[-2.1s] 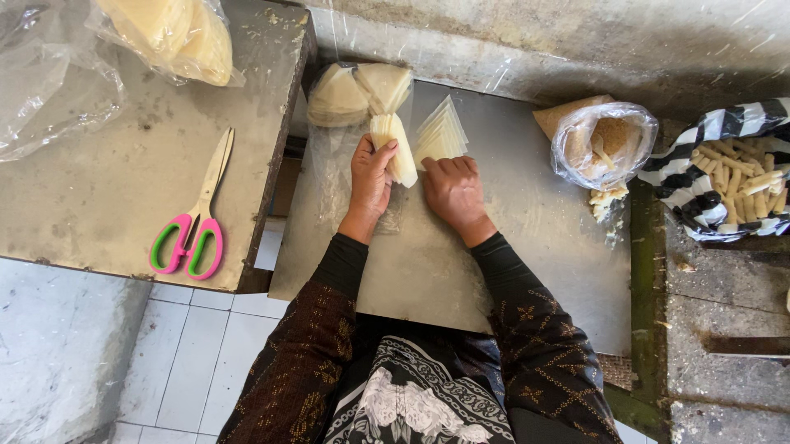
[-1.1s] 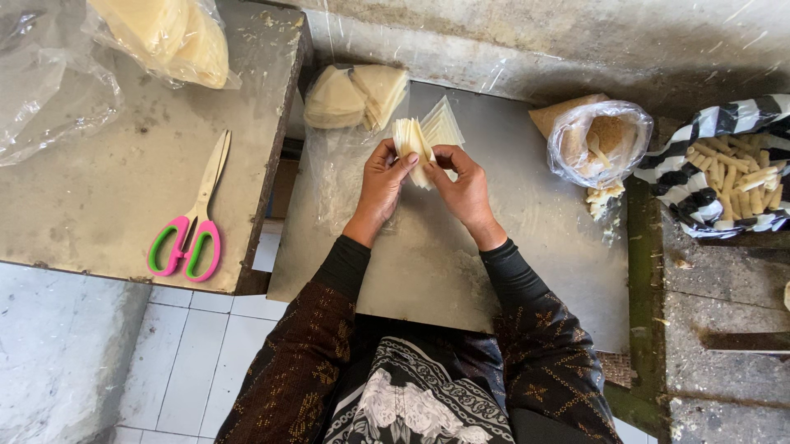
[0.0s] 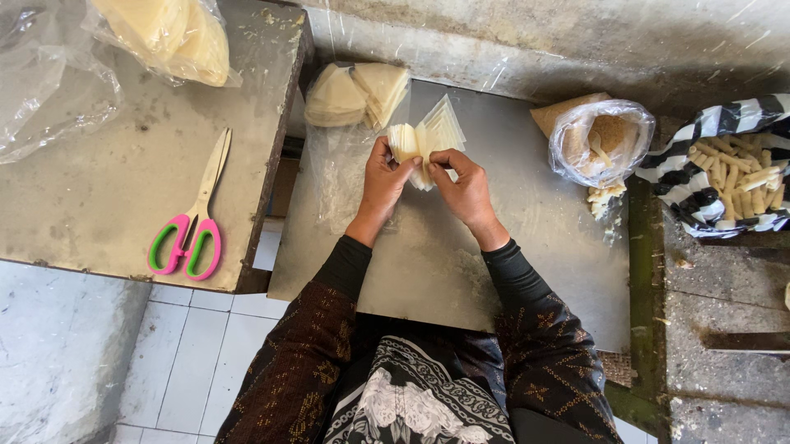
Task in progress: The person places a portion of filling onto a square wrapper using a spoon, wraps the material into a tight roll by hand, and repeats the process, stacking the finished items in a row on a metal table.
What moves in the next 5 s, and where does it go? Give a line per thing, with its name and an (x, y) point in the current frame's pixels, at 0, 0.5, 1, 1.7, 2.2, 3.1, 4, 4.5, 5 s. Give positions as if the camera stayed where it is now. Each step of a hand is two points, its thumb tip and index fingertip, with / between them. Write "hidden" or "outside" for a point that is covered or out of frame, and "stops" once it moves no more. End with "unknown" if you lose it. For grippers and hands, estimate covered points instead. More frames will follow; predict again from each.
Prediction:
stack of pale triangular wrappers: (406, 150) (410, 153) (407, 151) (390, 143) (388, 144) (414, 156) (387, 144) (388, 145) (404, 150)
thin triangular wrapper: hidden (428, 155) (445, 151) (439, 151) (436, 153) hidden hidden hidden hidden
left hand: (418, 158)/(408, 140) (421, 158)/(411, 141) (413, 156)/(404, 136) (394, 145)/(382, 129) (393, 146)/(380, 127) (420, 157)/(414, 149) (386, 139)/(380, 136) (389, 141)/(382, 137) (402, 147)/(399, 142)
right hand: (431, 166)/(431, 161) (437, 165)/(435, 162) (452, 150)/(449, 149) (433, 175)/(427, 168) (424, 184)/(418, 175) (425, 169)/(431, 151) (436, 181)/(429, 175) (429, 187)/(423, 179) (444, 176)/(442, 164)

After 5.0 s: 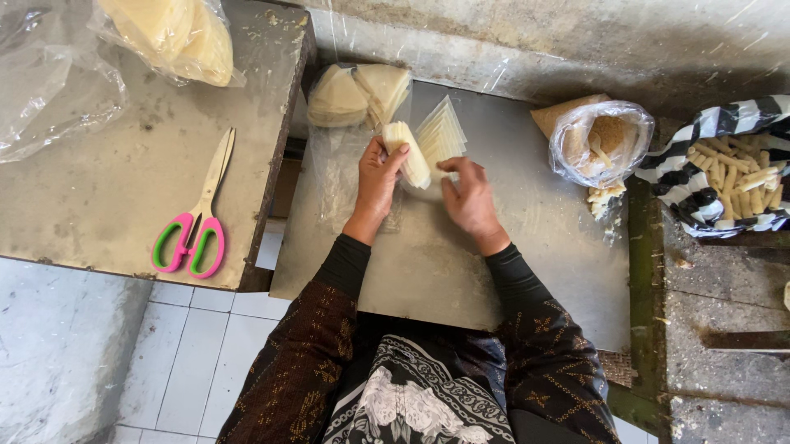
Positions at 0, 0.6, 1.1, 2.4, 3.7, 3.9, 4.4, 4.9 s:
stack of pale triangular wrappers: (406, 150) (426, 159) (427, 166) (392, 150) (429, 164) (430, 168) (397, 148) (390, 146)
thin triangular wrapper: hidden hidden (443, 167) (436, 171) hidden hidden (431, 178) hidden
thin triangular wrapper: hidden hidden hidden hidden hidden (444, 177) (480, 155) (428, 178)
left hand: (404, 147)/(401, 142) (428, 161)/(425, 163) (432, 167)/(426, 163) (391, 142)/(383, 140) (429, 162)/(427, 163) (433, 166)/(430, 165) (393, 140)/(388, 139) (384, 138)/(380, 135)
right hand: (445, 176)/(444, 164) (442, 175)/(446, 164) (444, 173)/(445, 163) (427, 195)/(422, 186) (442, 178)/(447, 165) (450, 175)/(451, 166) (486, 158)/(486, 152) (430, 200)/(421, 186)

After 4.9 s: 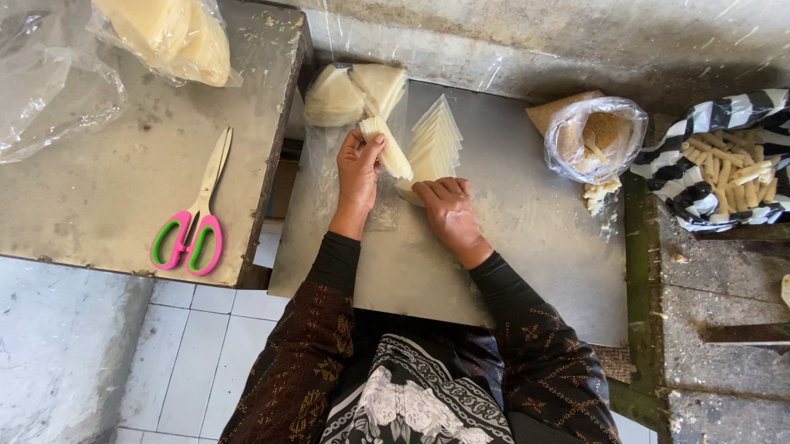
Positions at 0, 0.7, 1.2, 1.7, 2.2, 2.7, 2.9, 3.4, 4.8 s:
stack of pale triangular wrappers: (385, 146) (388, 146) (389, 147) (390, 148) (429, 160) (430, 166) (430, 167) (428, 165) (379, 146)
thin triangular wrapper: (423, 176) (421, 181) (421, 182) (420, 185) (422, 202) (422, 202) (422, 202) (422, 202) hidden
thin triangular wrapper: hidden hidden hidden hidden hidden hidden hidden (439, 172) (422, 185)
left hand: (380, 137)/(376, 135) (383, 138)/(380, 138) (385, 139)/(380, 139) (387, 139)/(382, 140) (428, 161)/(424, 165) (428, 161)/(426, 166) (427, 162)/(428, 164) (432, 171)/(429, 164) (373, 140)/(367, 124)
right hand: (426, 198)/(417, 184) (423, 206)/(413, 193) (423, 207)/(416, 198) (416, 210)/(419, 199) (433, 186)/(446, 163) (446, 180)/(446, 166) (442, 181)/(447, 165) (435, 185)/(442, 167) (426, 208)/(417, 193)

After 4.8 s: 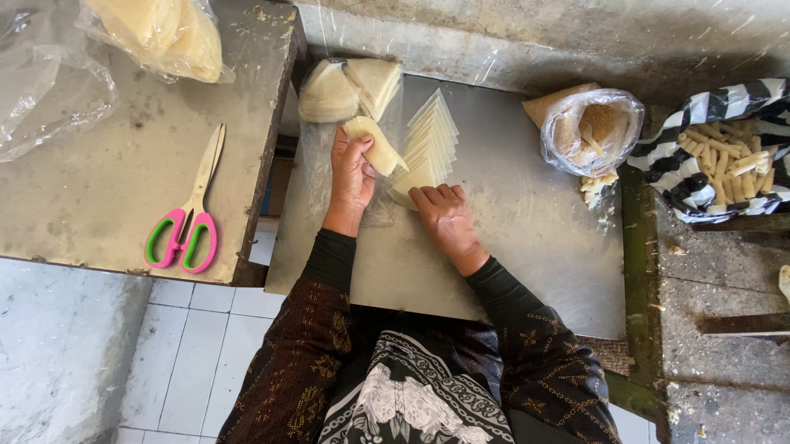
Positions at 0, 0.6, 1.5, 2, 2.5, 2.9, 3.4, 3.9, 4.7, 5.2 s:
stack of pale triangular wrappers: (375, 143) (377, 145) (416, 165) (423, 170) (424, 169) (401, 155) (385, 147) (386, 147) (392, 151) (426, 162)
thin triangular wrapper: (418, 181) (416, 184) (415, 203) (415, 203) (415, 203) (415, 203) hidden hidden hidden hidden
thin triangular wrapper: hidden hidden hidden (436, 177) (439, 180) (452, 171) (413, 190) (414, 194) (413, 197) (416, 210)
left hand: (368, 137)/(362, 120) (371, 137)/(364, 123) (421, 163)/(412, 157) (429, 169)/(422, 160) (429, 172)/(421, 160) (402, 155)/(392, 138) (381, 141)/(370, 129) (383, 141)/(372, 128) (390, 146)/(379, 134) (429, 169)/(425, 159)
right hand: (423, 205)/(414, 190) (416, 211)/(409, 200) (439, 182)/(442, 165) (440, 180)/(440, 168) (447, 178)/(444, 171) (464, 166)/(464, 155) (423, 213)/(414, 198) (419, 220)/(409, 208) (410, 223)/(408, 210) (434, 192)/(447, 173)

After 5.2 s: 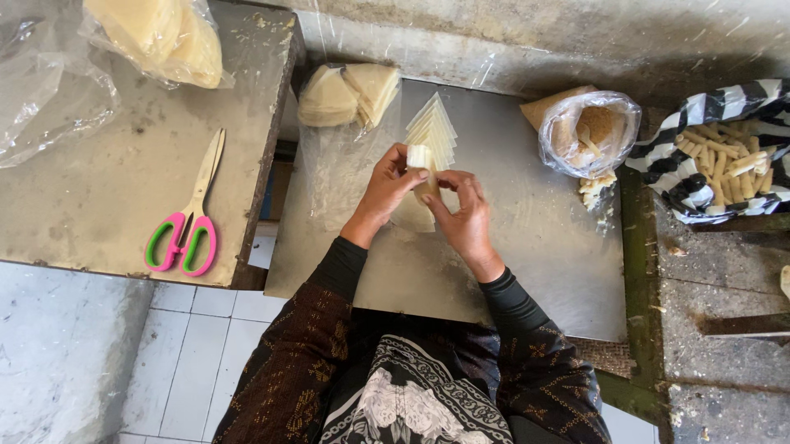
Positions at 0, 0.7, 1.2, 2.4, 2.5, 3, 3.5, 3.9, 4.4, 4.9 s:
stack of pale triangular wrappers: (421, 165) (423, 171) (425, 173) (421, 175) (409, 165) (378, 149) (380, 150) (381, 151) (394, 152) (412, 159)
thin triangular wrapper: hidden hidden (438, 176) (442, 186) (449, 175) (407, 199) (405, 201) (405, 202) (408, 214) (408, 214)
left hand: (424, 172)/(420, 162) (431, 180)/(422, 166) (433, 183)/(426, 169) (427, 175)/(421, 168) (412, 162)/(408, 154) (377, 139)/(367, 132) (379, 140)/(369, 133) (380, 141)/(371, 135) (394, 145)/(387, 140) (416, 162)/(413, 157)
right hand: (429, 194)/(441, 176) (437, 192)/(441, 182) (437, 194)/(442, 186) (445, 187)/(444, 175) (450, 183)/(451, 174) (419, 220)/(410, 208) (413, 229)/(405, 219) (413, 231)/(403, 221) (423, 203)/(424, 199) (422, 184)/(428, 168)

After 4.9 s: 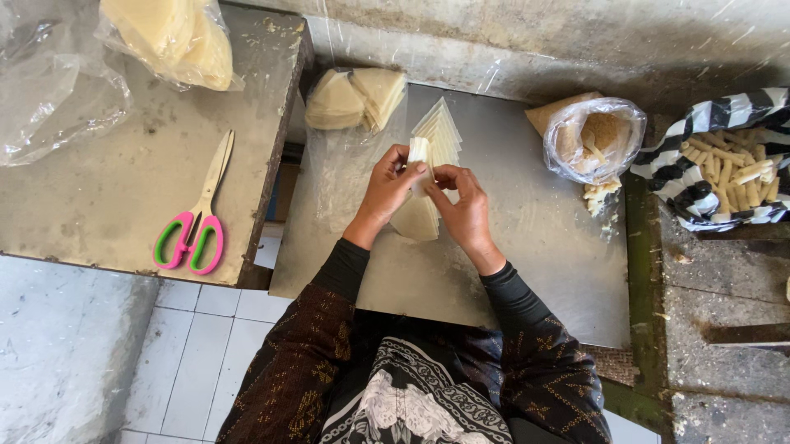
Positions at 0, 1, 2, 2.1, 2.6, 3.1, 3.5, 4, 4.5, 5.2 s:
stack of pale triangular wrappers: (420, 160) (425, 165) (392, 151) (392, 151) (394, 152) (396, 152) (397, 152) (417, 158) (430, 167) (425, 170)
thin triangular wrapper: hidden (439, 183) (411, 209) (411, 209) (412, 211) (411, 213) (410, 213) (413, 223) stops
left hand: (423, 163)/(420, 159) (432, 174)/(426, 163) (402, 147)/(390, 143) (401, 148)/(391, 145) (403, 149)/(393, 145) (404, 150)/(395, 145) (405, 150)/(397, 145) (409, 151)/(409, 153) (429, 168)/(429, 169) (436, 173)/(429, 167)
right hand: (429, 185)/(436, 169) (447, 181)/(441, 170) (422, 231)/(414, 222) (420, 235)/(412, 225) (418, 241)/(409, 227) (415, 241)/(408, 230) (414, 240)/(407, 232) (438, 199)/(444, 185) (421, 191)/(446, 161) (438, 185)/(439, 176)

